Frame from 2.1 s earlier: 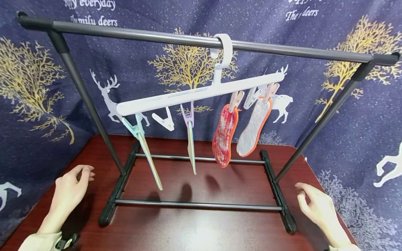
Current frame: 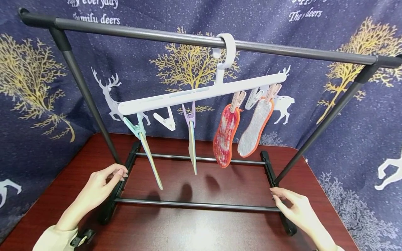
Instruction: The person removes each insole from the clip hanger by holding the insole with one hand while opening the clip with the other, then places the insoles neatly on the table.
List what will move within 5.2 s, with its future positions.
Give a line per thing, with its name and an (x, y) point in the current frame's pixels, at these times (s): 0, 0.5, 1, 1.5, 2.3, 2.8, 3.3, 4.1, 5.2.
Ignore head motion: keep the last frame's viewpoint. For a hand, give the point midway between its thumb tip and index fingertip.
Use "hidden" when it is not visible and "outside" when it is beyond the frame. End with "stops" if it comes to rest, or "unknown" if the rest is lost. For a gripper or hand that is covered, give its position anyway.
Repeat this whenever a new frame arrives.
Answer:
left hand: (123, 173) (127, 170) (131, 167) (131, 162) (131, 152) (130, 145) (127, 139) (125, 130) (136, 125)
right hand: (273, 195) (269, 197) (266, 196) (263, 196) (260, 201) (254, 200) (254, 201) (249, 204) (240, 210)

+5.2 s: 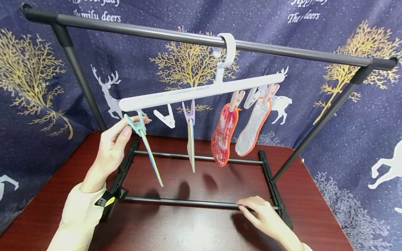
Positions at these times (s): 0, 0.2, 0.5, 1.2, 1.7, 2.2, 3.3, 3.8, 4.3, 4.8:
blue insole: (151, 158) (151, 158) (150, 163) (154, 171) (157, 172) (158, 177) (163, 182) (164, 183) stops
left hand: (137, 122) (138, 123) (139, 124) (141, 129) (146, 131) (151, 137) (155, 142) (157, 144) (158, 146) (160, 147)
right hand: (238, 207) (236, 208) (235, 209) (233, 210) (230, 209) (227, 211) (219, 211) (216, 209) (211, 209) (205, 207)

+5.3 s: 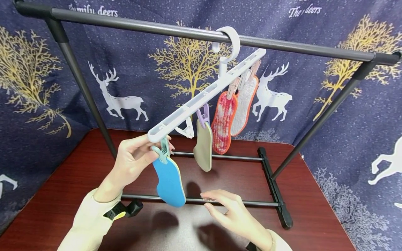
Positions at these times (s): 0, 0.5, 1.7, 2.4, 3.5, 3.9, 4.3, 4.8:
blue insole: (169, 181) (170, 182) (178, 184) (180, 185) stops
left hand: (162, 144) (163, 145) (172, 149) (176, 153) stops
right hand: (202, 202) (199, 200) (190, 194) (187, 192) (187, 192) unknown

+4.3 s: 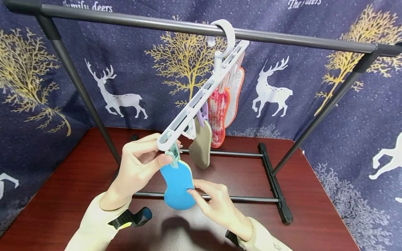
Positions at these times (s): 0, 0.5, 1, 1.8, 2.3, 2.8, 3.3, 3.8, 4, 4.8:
blue insole: (178, 185) (179, 185) (179, 186) (179, 189) (179, 192) (179, 194) (180, 194) (180, 195) (180, 195) (182, 197)
left hand: (175, 152) (174, 151) (174, 149) (174, 149) (172, 150) (172, 150) (168, 149) (169, 148) (168, 147) (166, 145)

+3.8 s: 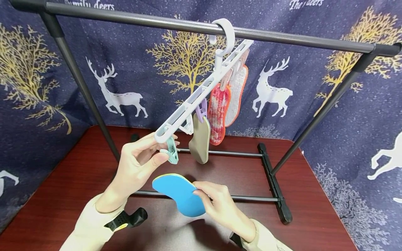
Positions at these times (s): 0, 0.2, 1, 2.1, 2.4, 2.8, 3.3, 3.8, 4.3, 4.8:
blue insole: (180, 193) (181, 194) (182, 196) (183, 199) (183, 200) (183, 203) (183, 206) (182, 210) (182, 212) (182, 213)
right hand: (191, 191) (192, 190) (191, 191) (190, 195) (189, 196) (187, 197) (184, 200) (182, 201) (181, 204) (180, 205)

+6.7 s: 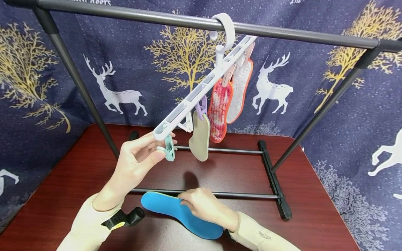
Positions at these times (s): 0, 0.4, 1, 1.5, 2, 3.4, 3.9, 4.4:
blue insole: (183, 213) (183, 213) (182, 214) (182, 215) (182, 216) (180, 219) (176, 219) (171, 218)
right hand: (178, 204) (178, 203) (176, 204) (175, 204) (176, 205) (175, 212) (170, 212) (167, 212)

